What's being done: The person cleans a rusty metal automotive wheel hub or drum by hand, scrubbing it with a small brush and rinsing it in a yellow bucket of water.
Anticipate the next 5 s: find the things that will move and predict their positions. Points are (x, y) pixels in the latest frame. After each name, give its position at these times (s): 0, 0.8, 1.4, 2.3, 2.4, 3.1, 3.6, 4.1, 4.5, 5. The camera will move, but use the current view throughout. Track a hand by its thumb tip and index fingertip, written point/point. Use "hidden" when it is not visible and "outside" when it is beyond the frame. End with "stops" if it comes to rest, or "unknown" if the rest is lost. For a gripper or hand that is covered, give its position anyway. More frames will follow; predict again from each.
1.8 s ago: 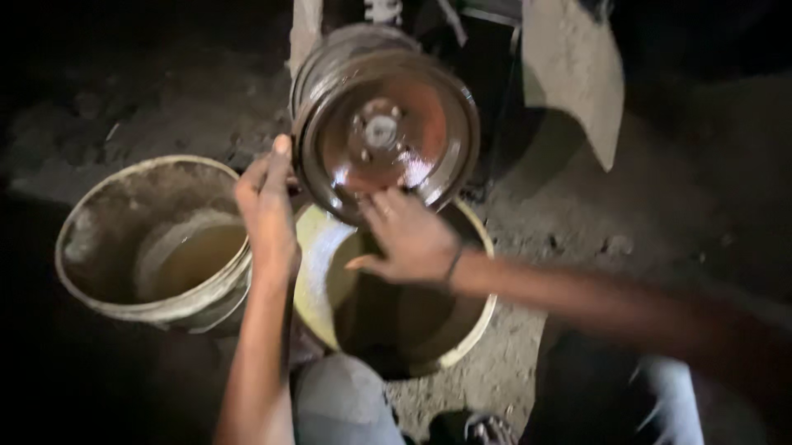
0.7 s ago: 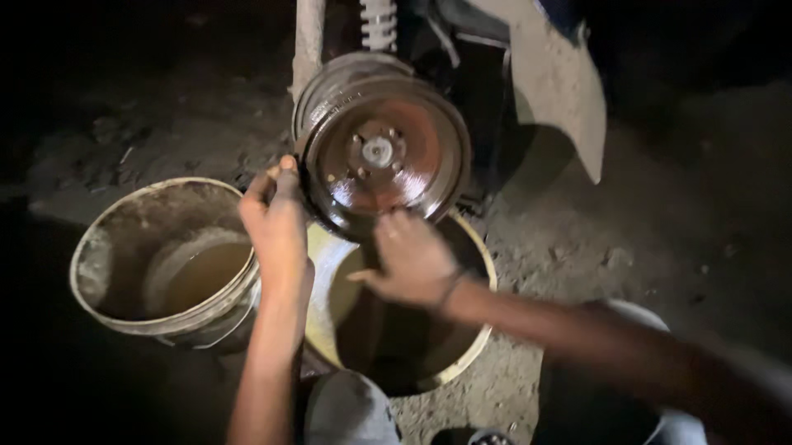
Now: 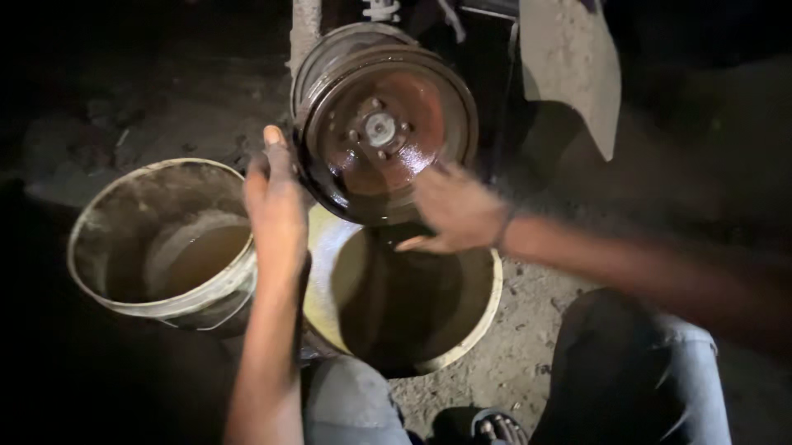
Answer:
rusty metal wheel rim: (385, 133) (366, 139) (368, 149) (363, 158) (362, 159) (366, 150) (354, 146) (351, 137) (345, 148) (336, 132)
small dark scrubber: (433, 173) (420, 176) (392, 201) (415, 190) (418, 189) (377, 210) (405, 185) (391, 187) (398, 189) (360, 196)
left hand: (269, 130)/(286, 132) (261, 142)/(258, 155) (260, 149)/(246, 143) (233, 163)/(265, 187) (232, 165)/(269, 194) (261, 153)/(272, 145) (240, 163)/(269, 185) (216, 135)/(251, 156) (220, 138)/(247, 168) (205, 134)/(244, 166)
right hand: (393, 256)/(417, 194) (408, 237)/(407, 186) (372, 255)/(370, 215) (400, 257)/(388, 207) (413, 245)/(397, 196) (369, 272)/(371, 220) (394, 255)/(392, 193) (371, 246)/(378, 191) (383, 255)/(383, 199) (330, 257)/(357, 218)

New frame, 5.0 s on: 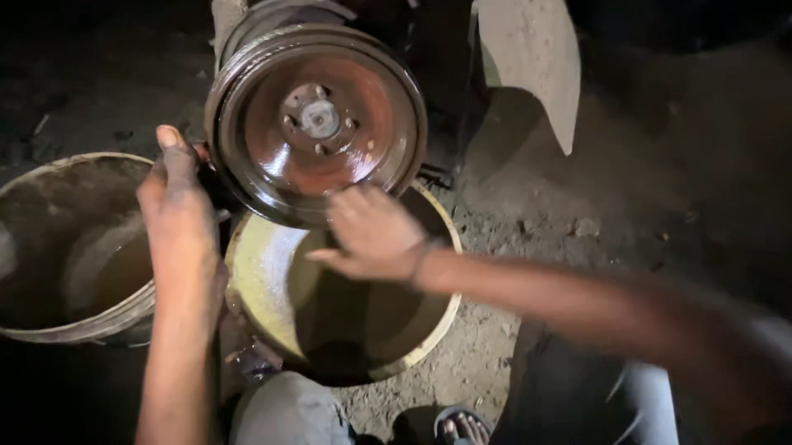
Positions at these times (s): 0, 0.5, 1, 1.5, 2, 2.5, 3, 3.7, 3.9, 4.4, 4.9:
rusty metal wheel rim: (317, 125) (338, 133) (335, 139) (326, 141) (330, 138) (335, 127) (322, 136) (338, 128) (349, 126) (354, 127) (346, 133)
small dark scrubber: (349, 192) (370, 195) (346, 205) (347, 203) (358, 204) (389, 178) (383, 181) (371, 194) (382, 186) (368, 199) (348, 193)
left hand: (169, 133)/(219, 165) (193, 123)/(238, 147) (138, 136)/(209, 125) (147, 144)/(205, 159) (175, 139)/(177, 139) (168, 139)/(184, 140) (153, 132)/(173, 132) (202, 135)/(228, 144) (184, 124)/(219, 141) (225, 121)/(206, 133) (268, 133)/(244, 130)
right hand: (318, 258)/(347, 215) (317, 259)/(352, 221) (291, 279)/(322, 216) (322, 257)/(336, 203) (343, 269)/(360, 234) (365, 246)/(377, 198) (355, 249)/(376, 211) (356, 258)/(358, 208) (369, 256)/(382, 206) (330, 263)/(357, 216) (316, 252)/(337, 205)

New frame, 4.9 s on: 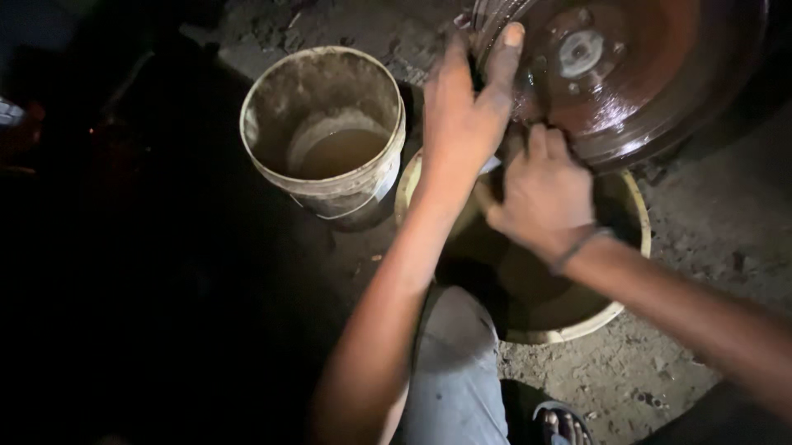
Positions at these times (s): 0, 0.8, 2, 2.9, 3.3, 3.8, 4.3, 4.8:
rusty metal wheel rim: (600, 56) (583, 70) (586, 61) (595, 61) (617, 55) (613, 56) (584, 60) (579, 62)
small dark scrubber: (543, 131) hidden (562, 150) (573, 136) (578, 130) (566, 135) (569, 147) (564, 144)
left hand: (516, 29)/(477, 23) (508, 42)/(483, 19) (462, 17)/(463, 25) (498, 21)/outside (537, 42)/outside (508, 35)/outside (487, 10)/(475, 30) (470, 25)/(473, 63)
right hand: (480, 181)/(523, 141) (516, 179)/(570, 135) (504, 214)/(544, 160) (544, 214)/(571, 167) (498, 201)/(535, 148) (509, 191)/(541, 146) (530, 204)/(550, 147) (511, 211)/(539, 151)

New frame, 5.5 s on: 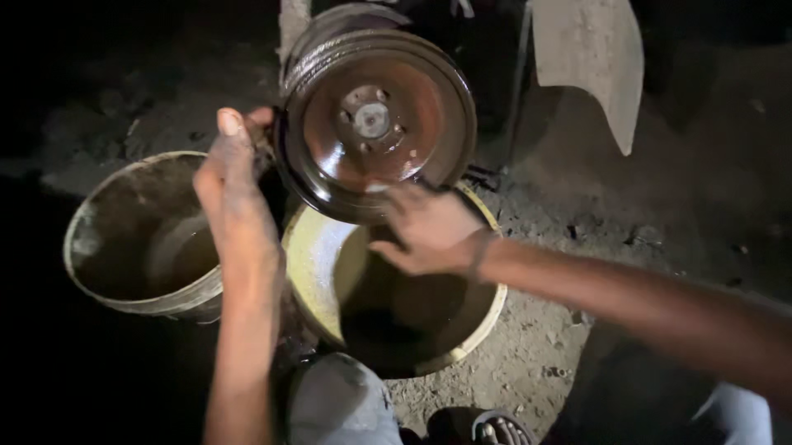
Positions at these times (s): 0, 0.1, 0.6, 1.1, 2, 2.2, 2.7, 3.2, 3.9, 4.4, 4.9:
rusty metal wheel rim: (375, 126) (371, 136) (375, 137) (386, 120) (371, 157) (372, 151) (374, 153) (382, 141) (367, 148) (385, 137) (382, 146)
small dark scrubber: (397, 189) (440, 183) (435, 177) (398, 181) (379, 213) (431, 194) (415, 196) (408, 193) (412, 203) (402, 189) (385, 196)
left hand: (226, 126)/(275, 125) (217, 126)/(262, 121) (244, 62)/(279, 78) (318, 68)/(316, 43) (361, 73)/(360, 57) (311, 117)/(310, 79) (293, 126)/(298, 98) (300, 107)/(305, 82) (301, 101)/(312, 81) (311, 115)/(317, 76) (314, 100)/(322, 72)
right hand: (377, 249)/(394, 205) (409, 242)/(417, 198) (413, 231)/(407, 197) (384, 247)/(389, 192) (377, 289)/(358, 225) (417, 260)/(405, 204) (400, 264)/(396, 210) (384, 260)/(387, 208) (410, 275)/(389, 211) (391, 255)/(381, 203) (384, 267)/(355, 206)

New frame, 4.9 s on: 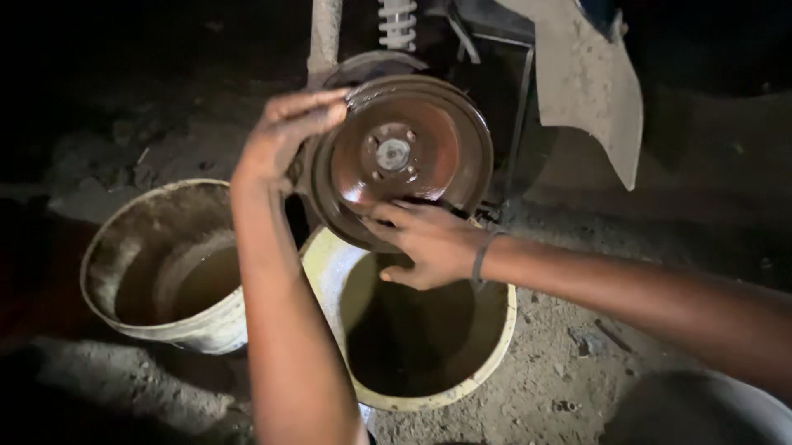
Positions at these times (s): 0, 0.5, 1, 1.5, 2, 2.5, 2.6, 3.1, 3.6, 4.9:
rusty metal wheel rim: (400, 162) (377, 157) (398, 196) (389, 170) (418, 155) (425, 156) (426, 155) (408, 162) (402, 155) (428, 147)
small dark scrubber: (398, 208) (396, 221) (398, 252) (388, 234) (401, 214) (393, 194) (391, 200) (392, 209) (422, 203) (386, 195)
left hand: (340, 117)/(347, 92) (329, 85)/(327, 73) (290, 114)/(282, 168) (295, 192)/(314, 186) (430, 237)/(417, 201) (402, 253)/(410, 201) (388, 256)/(397, 196) (404, 258)/(404, 205) (436, 246)/(428, 203) (399, 238)/(400, 203)
right hand: (395, 275)/(370, 216) (385, 289)/(378, 228) (425, 310)/(410, 276) (418, 281)/(399, 245) (432, 105)/(416, 103) (371, 111)/(359, 94) (370, 110)/(356, 92) (385, 101)/(374, 81) (371, 103)/(371, 78) (421, 78)/(392, 81)

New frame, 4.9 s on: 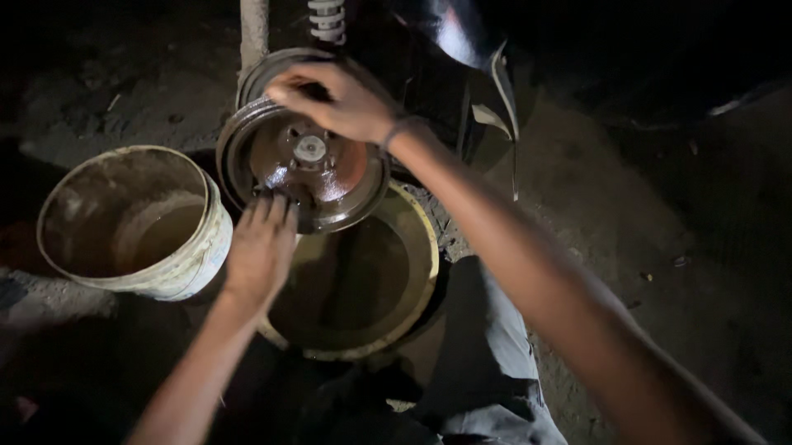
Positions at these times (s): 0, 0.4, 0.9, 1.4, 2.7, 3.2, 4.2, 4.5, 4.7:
rusty metal wheel rim: (304, 159) (307, 151) (293, 159) (301, 152) (313, 160) (313, 154) (309, 150) (316, 152) (325, 151)
small dark scrubber: (278, 197) (278, 192) (322, 206) (303, 202) (290, 191) (327, 203) (310, 200) (335, 203) (304, 194)
left hand: (290, 235)/(292, 204) (305, 227)/(303, 192) (334, 244)/(326, 213) (317, 239)/(310, 225) (310, 220)/(305, 219) (331, 226)/(337, 201) (321, 222)/(331, 203) (337, 230)/(345, 206) (315, 224)/(317, 213)
right hand: (280, 103)/(278, 95) (317, 102)/(313, 93) (272, 118)/(276, 96) (294, 109)/(298, 86) (315, 97)/(310, 89) (387, 121)/(377, 104) (308, 96)/(305, 81) (403, 134)/(439, 139) (346, 91)/(357, 81)

